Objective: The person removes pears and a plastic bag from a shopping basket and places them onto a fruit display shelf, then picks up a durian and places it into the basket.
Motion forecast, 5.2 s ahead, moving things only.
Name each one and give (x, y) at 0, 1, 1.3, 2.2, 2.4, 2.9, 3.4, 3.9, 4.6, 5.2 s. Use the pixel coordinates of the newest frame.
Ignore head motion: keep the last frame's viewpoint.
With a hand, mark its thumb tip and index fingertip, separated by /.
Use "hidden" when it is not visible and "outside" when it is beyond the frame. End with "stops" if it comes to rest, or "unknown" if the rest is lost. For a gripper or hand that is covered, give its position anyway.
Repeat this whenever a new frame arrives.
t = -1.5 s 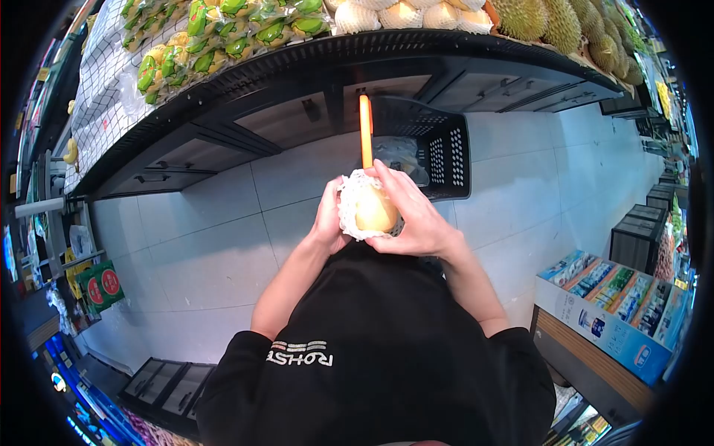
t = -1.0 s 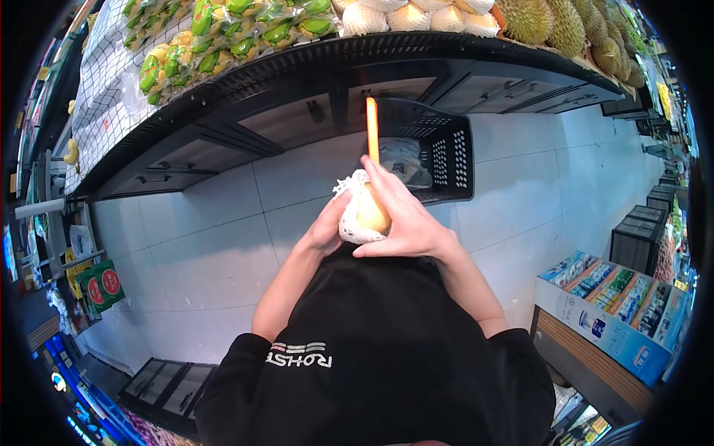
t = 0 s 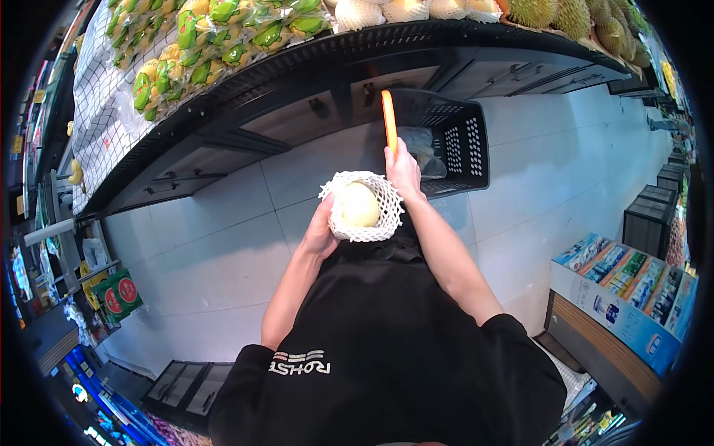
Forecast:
yellow pear in loose white foam net: (363, 206) (463, 177) (481, 165) (417, 29) (401, 14) outside outside outside outside outside
black shopping basket with orange handle: (437, 143) (501, 141) (506, 128) stops
left hand: (327, 191)/(356, 183) (440, 147)/(466, 151) (456, 135)/(479, 139) (395, 2)/(423, 15) outside/(403, 6) outside outside outside outside outside
right hand: (387, 147)/(398, 138) (513, 139)/(517, 130) (501, 172)/(512, 137) (414, 30)/outside (406, 11)/outside outside outside outside unknown

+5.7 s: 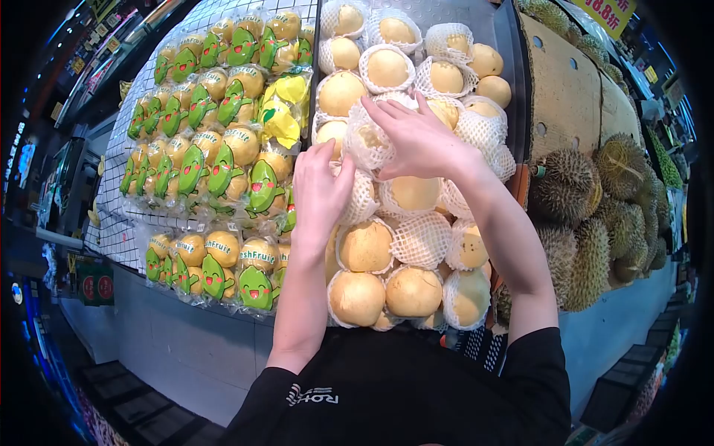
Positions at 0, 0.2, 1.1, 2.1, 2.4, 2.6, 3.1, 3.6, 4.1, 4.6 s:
yellow pear in loose white foam net: (367, 136) (369, 135) (373, 137) (384, 162) (384, 162) (384, 162) hidden hidden hidden hidden
black shopping basket with orange handle: (480, 347) (480, 347) (480, 347) (466, 358) (464, 360) (465, 360) (427, 361) (389, 357) (376, 355) (361, 340)
clear plastic produce bag: hidden hidden hidden (451, 352) (451, 352) (451, 352) (451, 352) (451, 352) (451, 352) (399, 356)
left hand: (348, 153)/(341, 153) (367, 161)/(357, 160) (338, 154)/(335, 162) (373, 375)/(376, 377) (365, 376)/(365, 375) (366, 383)/(367, 383) (359, 415)/(360, 408) (336, 399)/(328, 377) (314, 382)/(309, 363) (376, 373)/(376, 369)
right hand: (386, 164)/(368, 95) (393, 167)/(375, 102) (394, 187)/(397, 128) (439, 392)/(454, 393) (432, 398)/(445, 398) (431, 396)/(436, 394) (381, 401)/(394, 392) (323, 400)/(334, 393) (315, 406)/(319, 396) (376, 372)/(374, 372)

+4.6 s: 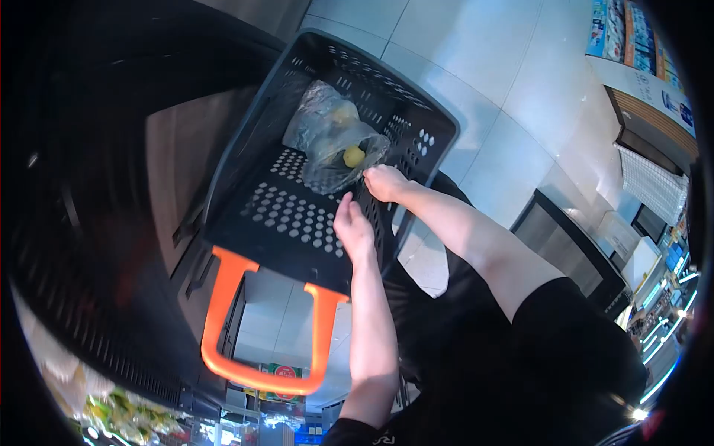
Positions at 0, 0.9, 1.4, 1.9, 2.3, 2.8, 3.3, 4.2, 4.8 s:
yellow pear in white foam net: hidden hidden (343, 117) (347, 122) (341, 134) (353, 170) (344, 263) outside outside
clear plastic produce bag: (335, 138) (335, 121) (336, 120) (339, 127) (337, 128) (328, 133) stops
left hand: (350, 203)/(347, 194) (337, 118)/(340, 109) (333, 117)/(337, 108) (337, 117)/(347, 113) (333, 127)/(338, 125) (326, 166)/(346, 162) (290, 262)/(330, 222) outside outside
right hand: (368, 182)/(370, 183) (344, 128)/(339, 115) (349, 125)/(345, 112) (350, 124)/(347, 110) (346, 132)/(344, 115) (363, 149)/(362, 148) (377, 312)/(356, 256) outside outside

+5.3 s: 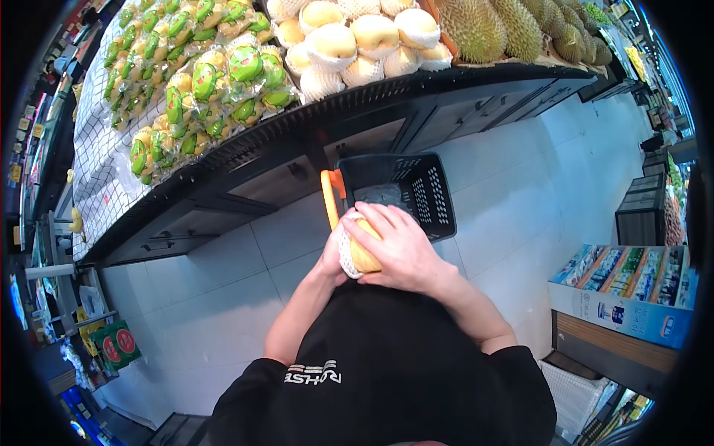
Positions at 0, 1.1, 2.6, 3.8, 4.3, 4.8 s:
yellow pear in white foam net: (360, 246) (396, 244) (469, 195) (287, 130) (300, 58) outside
black shopping basket with orange handle: (396, 195) (395, 199) (455, 180) stops
left hand: (347, 213)/(374, 209) (343, 221)/(337, 225) (431, 193)/(424, 185) (276, 128)/(285, 115) (287, 52)/(289, 50) outside
right hand: (366, 277)/(347, 223) (391, 248)/(398, 221) (471, 214)/(477, 166) (291, 156)/(286, 92) (303, 78)/(298, 28) (333, 1)/outside

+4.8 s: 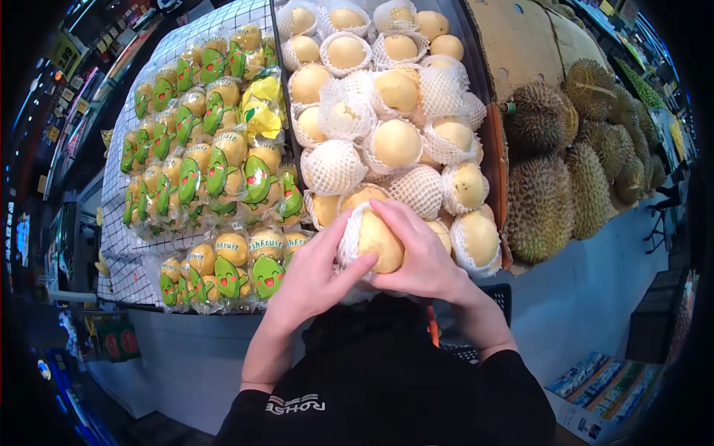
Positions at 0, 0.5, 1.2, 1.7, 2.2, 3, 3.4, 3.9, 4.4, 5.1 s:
yellow pear in white foam net: (371, 240) (348, 45) (337, 67) (339, 67) (346, 72) (346, 72) (346, 72) hidden hidden hidden
black shopping basket with orange handle: (474, 321) (474, 321) (474, 321) (474, 321) (474, 321) (474, 321) (465, 330) (450, 335) (431, 345) (427, 346)
left hand: (371, 258)/(352, 212) (336, 101)/(320, 89) (335, 101)/(320, 86) (333, 96)/(313, 70) (372, 304)/(380, 278) (340, 381)/(349, 361) (322, 400)/(330, 382) (351, 401)/(356, 385) (388, 385)/(378, 365) (371, 379)/(363, 360)
right hand: (374, 274)/(375, 199) (349, 69)/(359, 16) (343, 89)/(330, 44) (340, 98)/(336, 46) (374, 184)/(374, 143) (437, 351)/(450, 344) (426, 375)/(435, 371) (410, 379)/(418, 373) (377, 394)/(384, 380) (368, 400)/(368, 384)

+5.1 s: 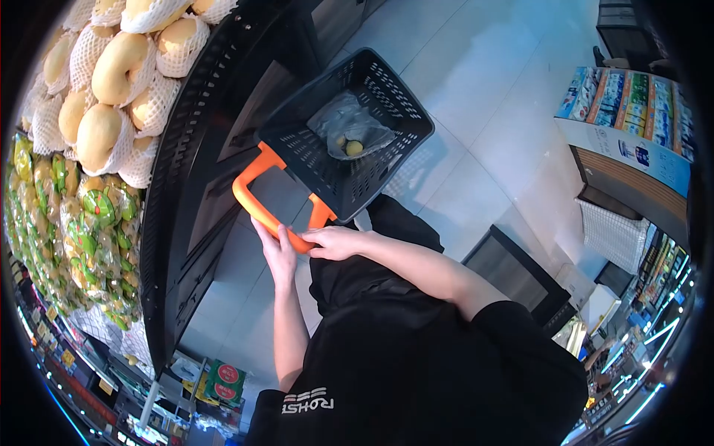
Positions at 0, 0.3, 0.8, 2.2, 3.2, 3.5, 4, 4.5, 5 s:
yellow pear in white foam net: hidden hidden hidden hidden (348, 145) (348, 137) (356, 138) (360, 128) (357, 151)
black shopping basket with orange handle: (346, 135) (336, 123) (350, 113) (347, 127) stops
left hand: (281, 226)/(252, 213) (278, 225)/(250, 210) (278, 221)/(252, 215) (343, 137)/(332, 130) (342, 147)/(335, 139) (347, 136)/(348, 135) (366, 142)/(352, 127) (361, 128)/(353, 119) (357, 162)/(334, 130)
right hand: (310, 253)/(298, 233) (308, 251)/(303, 238) (325, 236)/(315, 225) (352, 132)/(350, 126) (353, 141)/(351, 138) (350, 132)/(348, 131) (356, 129)/(357, 135) (372, 123)/(371, 120) (387, 148)/(371, 138)

